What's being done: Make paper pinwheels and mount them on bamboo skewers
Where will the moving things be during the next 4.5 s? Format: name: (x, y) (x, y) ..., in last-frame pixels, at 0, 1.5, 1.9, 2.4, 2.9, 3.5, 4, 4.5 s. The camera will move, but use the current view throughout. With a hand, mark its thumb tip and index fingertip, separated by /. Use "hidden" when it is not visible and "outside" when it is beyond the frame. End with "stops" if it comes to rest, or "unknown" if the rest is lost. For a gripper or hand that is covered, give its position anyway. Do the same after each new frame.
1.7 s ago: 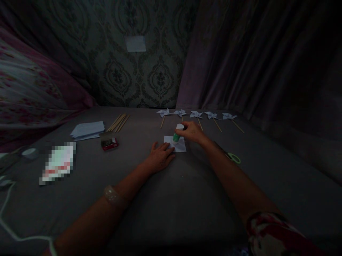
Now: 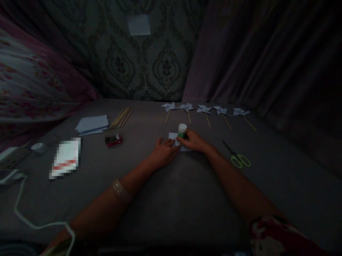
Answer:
green and white glue stick: (181, 133) (189, 130) (185, 133) (182, 133) stops
right hand: (177, 139)/(179, 137) (183, 132)/(186, 135) (179, 136)/(182, 138) stops

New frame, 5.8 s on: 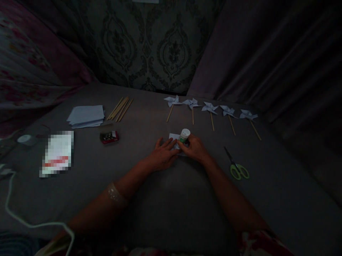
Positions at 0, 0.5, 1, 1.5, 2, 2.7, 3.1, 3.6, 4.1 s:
green and white glue stick: (183, 138) (184, 136) (185, 138) (185, 137) (201, 128) (205, 129) (211, 127) (212, 129) (204, 130)
white paper square with diagonal cuts: (178, 144) (179, 145) (179, 145) (179, 145) (182, 145) (181, 144) (186, 140) (179, 132) (176, 144)
left hand: (176, 157)/(182, 152) (176, 157)/(183, 151) (177, 157)/(183, 152) (177, 157)/(183, 151) (177, 157)/(183, 151) (176, 148)/(168, 143) (180, 142)/(174, 141) (171, 134)/(170, 131) (172, 143)/(169, 141)
right hand: (180, 142)/(182, 142) (180, 141)/(183, 142) (179, 141)/(182, 142) (180, 142)/(183, 142) (195, 129)/(195, 132) (201, 126)/(202, 134) (209, 124)/(207, 130) (212, 125)/(211, 129) (201, 128)/(202, 134)

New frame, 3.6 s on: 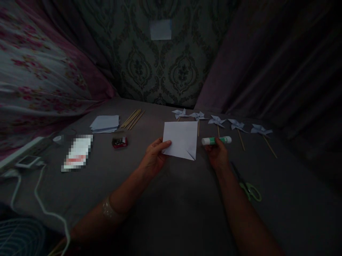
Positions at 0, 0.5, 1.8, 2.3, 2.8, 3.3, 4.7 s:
green and white glue stick: (216, 141) (207, 141) (181, 146) (182, 148) (182, 149) (183, 149) (181, 146)
white paper square with diagonal cuts: (180, 140) (179, 153) (176, 156) stops
left hand: (172, 142)/(171, 139) (175, 152)/(173, 150) (175, 167)/(178, 159) stops
right hand: (215, 137)/(215, 141) (203, 138)/(205, 145) (176, 151)/(180, 151) stops

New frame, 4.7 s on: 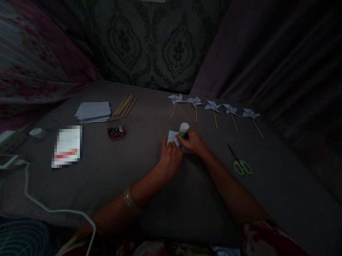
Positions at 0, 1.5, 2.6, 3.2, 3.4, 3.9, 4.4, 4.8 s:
green and white glue stick: (182, 132) (183, 133) (202, 124) (179, 143) (157, 131) (129, 117) (128, 120) (126, 121)
left hand: (179, 153)/(180, 147) (179, 153)/(180, 147) (180, 151)/(181, 146) (176, 136)/(179, 140) (161, 129)/(159, 128) (136, 119)/(130, 114) unknown
right hand: (178, 137)/(181, 137) (178, 139)/(182, 139) (194, 124)/(194, 126) (180, 150)/(176, 136) (180, 151)/(177, 138) (182, 153)/(178, 153) (184, 152)/(183, 152) (189, 152)/(184, 154)

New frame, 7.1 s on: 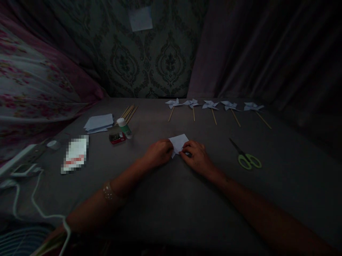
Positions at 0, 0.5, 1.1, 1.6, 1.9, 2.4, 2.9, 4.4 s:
left hand: (171, 151)/(173, 154) (173, 151)/(174, 151) (174, 152)/(177, 149) (173, 152)/(180, 147) (173, 152)/(180, 147) (174, 152)/(180, 147) (174, 151)/(179, 148) (168, 135)/(168, 149)
right hand: (181, 152)/(181, 155) (182, 148)/(182, 151) (182, 148)/(183, 151) (182, 148)/(184, 151) (182, 148)/(184, 151) (182, 148)/(184, 151) (188, 143)/(187, 147) (184, 149)/(180, 149)

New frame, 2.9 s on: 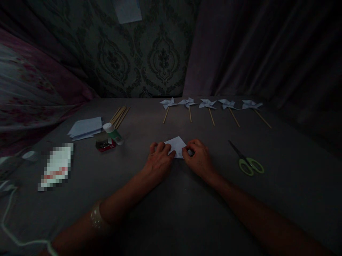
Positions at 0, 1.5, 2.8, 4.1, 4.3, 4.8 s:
green and white glue stick: (113, 134) (113, 134) (113, 134) (113, 134) (142, 138) (160, 150)
left hand: (170, 158)/(175, 154) (162, 142)/(162, 157) (168, 150)/(169, 147) (120, 134)/(116, 131) (144, 138)/(141, 132) (164, 152)/(162, 144)
right hand: (184, 148)/(184, 152) (180, 157)/(176, 157) (172, 147)/(170, 147) (183, 150)/(187, 140) (186, 143)/(187, 134) (173, 150)/(167, 141)

